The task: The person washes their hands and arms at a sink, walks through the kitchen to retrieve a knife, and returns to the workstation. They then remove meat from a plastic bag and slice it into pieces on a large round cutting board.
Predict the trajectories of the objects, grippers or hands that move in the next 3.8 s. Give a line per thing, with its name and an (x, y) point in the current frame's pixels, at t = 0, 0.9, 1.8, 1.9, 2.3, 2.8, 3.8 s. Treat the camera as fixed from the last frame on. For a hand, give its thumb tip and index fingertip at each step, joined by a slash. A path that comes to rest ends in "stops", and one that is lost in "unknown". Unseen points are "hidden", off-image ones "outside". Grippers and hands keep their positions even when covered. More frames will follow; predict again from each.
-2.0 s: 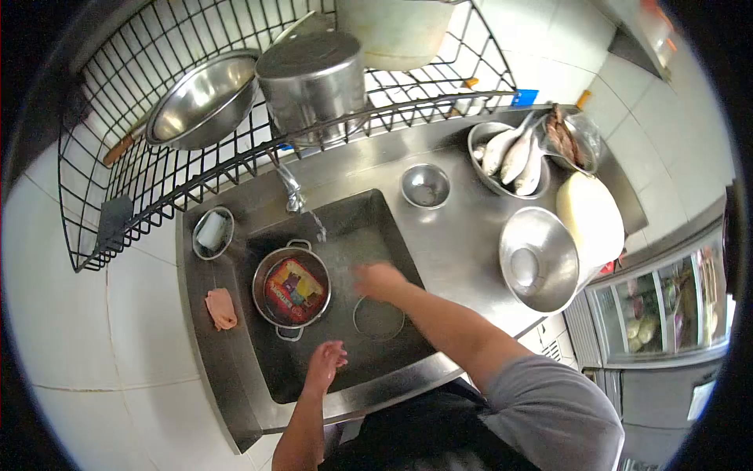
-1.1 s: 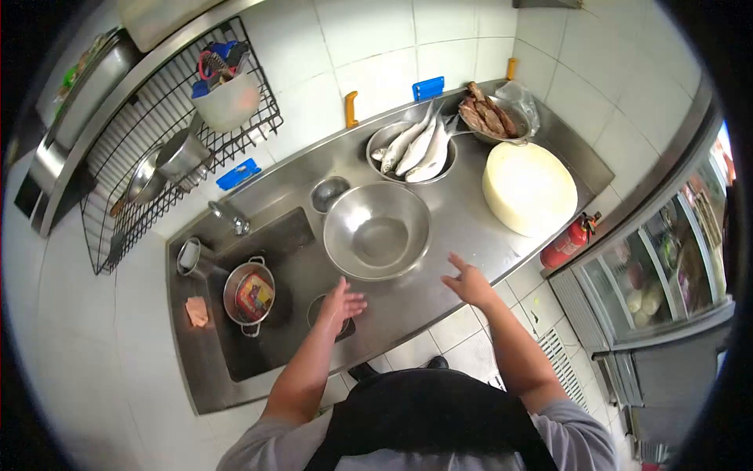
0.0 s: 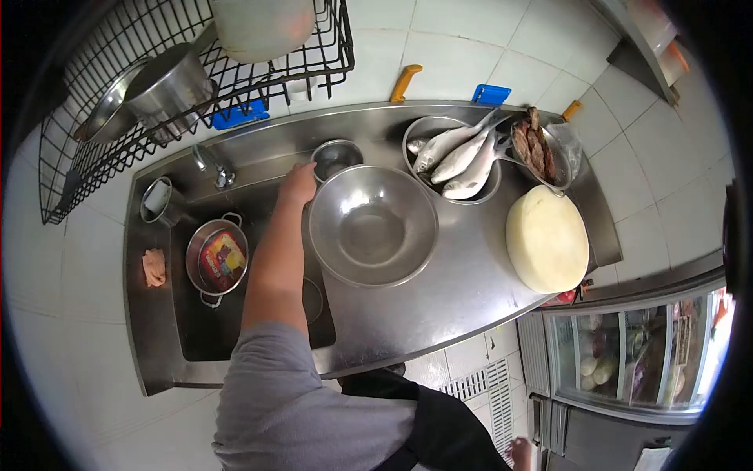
large steel mixing bowl: (373, 225) (319, 250) (260, 276) (183, 272) (35, 270) (49, 155) (146, 125)
left hand: (309, 174)/(311, 163) (284, 303)/(279, 289) (220, 356)/(212, 336) (155, 383)/(176, 339) (79, 384)/(93, 324) (43, 241)/(53, 196) outside
right hand: (514, 438)/(516, 434) (498, 413)/(500, 410) (485, 380)/(485, 376) (483, 379)/(482, 374) (474, 368)/(473, 362) (478, 390)/(478, 385) outside

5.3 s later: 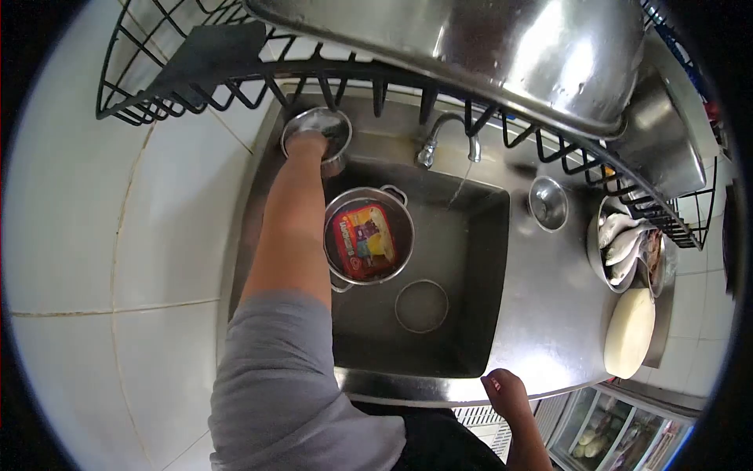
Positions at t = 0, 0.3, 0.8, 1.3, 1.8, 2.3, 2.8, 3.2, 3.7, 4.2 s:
left hand: (322, 143)/(313, 140) (334, 136)/(329, 126) (326, 125)/(327, 132) (434, 218)/(431, 215) (421, 201)/(427, 196) (448, 229)/(440, 221) (442, 224)/(434, 215) (434, 214)/(447, 200) (444, 185)/(442, 194) (426, 158)/(429, 175)
right hand: (484, 380)/(489, 382) (486, 372)/(491, 372) (475, 360)/(480, 363) (426, 209)/(429, 208) (397, 240)/(420, 212) (413, 235)/(416, 221) (419, 241)/(434, 217) (429, 234)/(419, 220) (424, 234)/(419, 219) (457, 213)/(448, 211)

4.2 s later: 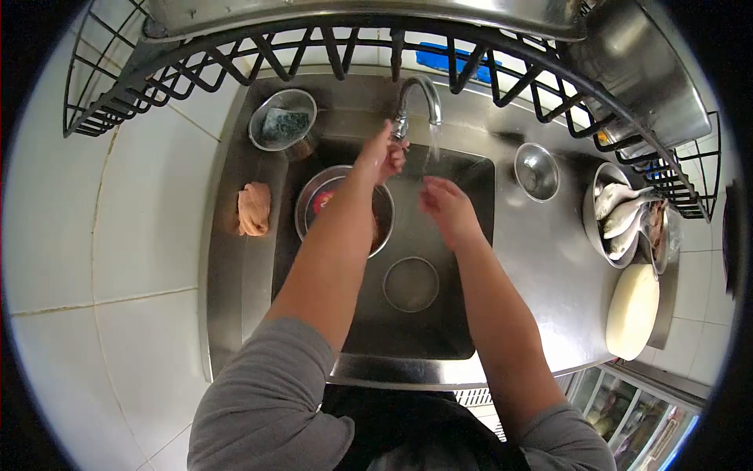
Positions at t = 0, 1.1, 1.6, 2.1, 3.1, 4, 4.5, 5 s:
left hand: (398, 130)/(405, 148) (429, 158)/(446, 151) (414, 178)/(435, 177) (428, 140)/(433, 145) (398, 151)/(404, 142) (413, 126)/(419, 141) (391, 118)/(386, 122) (373, 205)/(370, 204)
right hand: (432, 185)/(423, 183) (437, 181)/(433, 176) (414, 128)/(406, 138) (404, 226)/(419, 203) (410, 165)/(406, 160) (478, 171)/(463, 166) (520, 362)/(519, 357) (499, 459)/(502, 458)

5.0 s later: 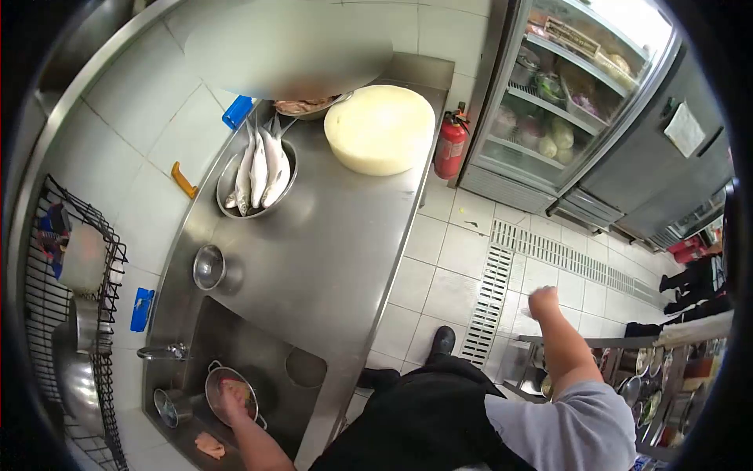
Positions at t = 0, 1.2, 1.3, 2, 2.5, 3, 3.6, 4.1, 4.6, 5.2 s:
left hand: (221, 384)/(226, 383) (550, 147)/(548, 148) (580, 159)/(579, 159) (533, 190)/(526, 187) (612, 214)/(607, 212) (640, 224)/(631, 217) (630, 213)/(622, 209) (662, 253)/(660, 249) (662, 287)/(659, 284) (651, 260)/(651, 254)
right hand: (529, 309)/(533, 302) (538, 376)/(533, 381) (527, 375)/(523, 382) (617, 291)/(616, 296) (597, 326)/(590, 333) (584, 319)/(575, 327) (664, 318)/(657, 325) (647, 332)/(645, 331) (634, 312)/(631, 311) (593, 230)/(592, 228)

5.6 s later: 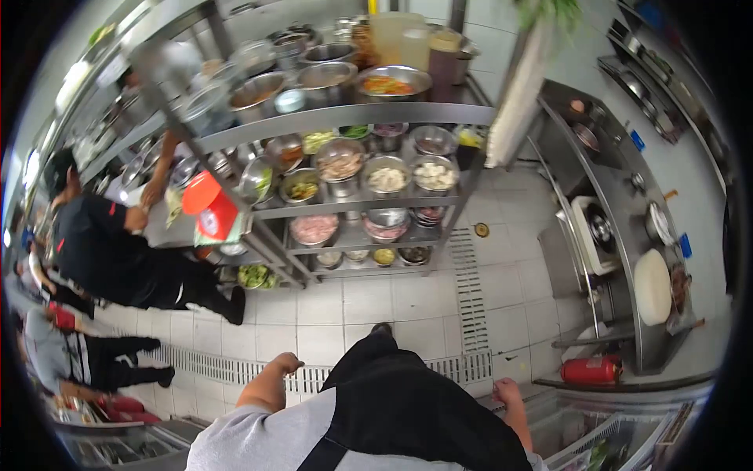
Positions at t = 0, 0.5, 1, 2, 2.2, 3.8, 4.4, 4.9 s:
round cream cutting board: (652, 287) (652, 287) (652, 287) (650, 284) (650, 268) (652, 278) stops
steel colander of meat strips: (680, 292) (680, 292) (680, 292) (680, 292) (680, 292) (672, 279) stops
left hand: (303, 363)/(294, 372) (394, 278)/(388, 283) (472, 254)/(467, 252) (644, 253)/(641, 247) (642, 238)/(640, 234) (651, 229)/(647, 230) (647, 226)/(645, 228) (631, 219)/(629, 221)
right hand: (494, 381)/(493, 384) (506, 423)/(499, 427) (549, 383)/(544, 389) (659, 313)/(654, 316) (662, 299)/(657, 302) (671, 304)/(670, 305) (671, 317)/(671, 323) (668, 328)/(669, 332)

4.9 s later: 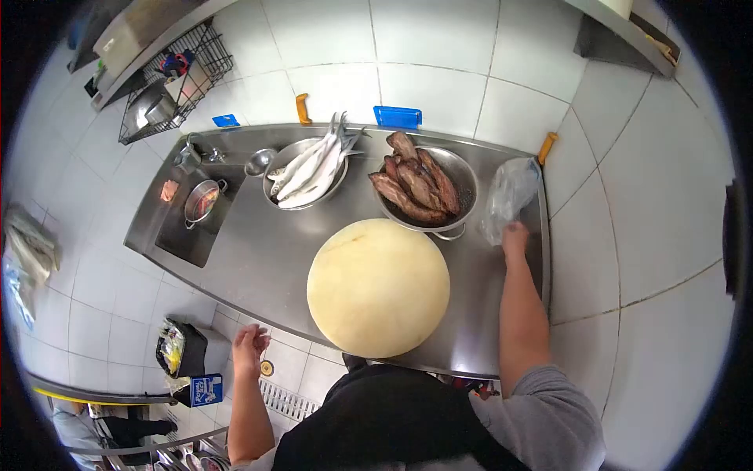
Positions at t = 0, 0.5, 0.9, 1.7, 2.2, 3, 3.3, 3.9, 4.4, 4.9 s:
clear plastic bag: (511, 198) (511, 225) (497, 238) (429, 276) (341, 248) (327, 260) (346, 251) (353, 249) (477, 271) (500, 249)
long browned meat strip: (440, 181) (440, 181) (440, 181) (440, 181) (440, 181) (438, 180) (457, 172) (348, 257) (486, 289) (502, 259)
left hand: (250, 325)/(256, 324) (274, 415)/(274, 416) (277, 394)/(276, 395) (375, 277)/(375, 246) (313, 263)/(305, 251) (298, 264)/(296, 256) (317, 247)/(316, 244) (334, 266)/(331, 254) (449, 272)/(457, 248) (448, 256)/(447, 228)
right hand: (503, 227)/(511, 221) (512, 248)/(502, 243) (506, 258)/(506, 262) (436, 279)/(428, 279) (411, 236)/(415, 228) (436, 189)/(448, 186) (464, 180)/(460, 178) (354, 263)/(354, 254) (481, 285)/(492, 273) (500, 277)/(504, 261)

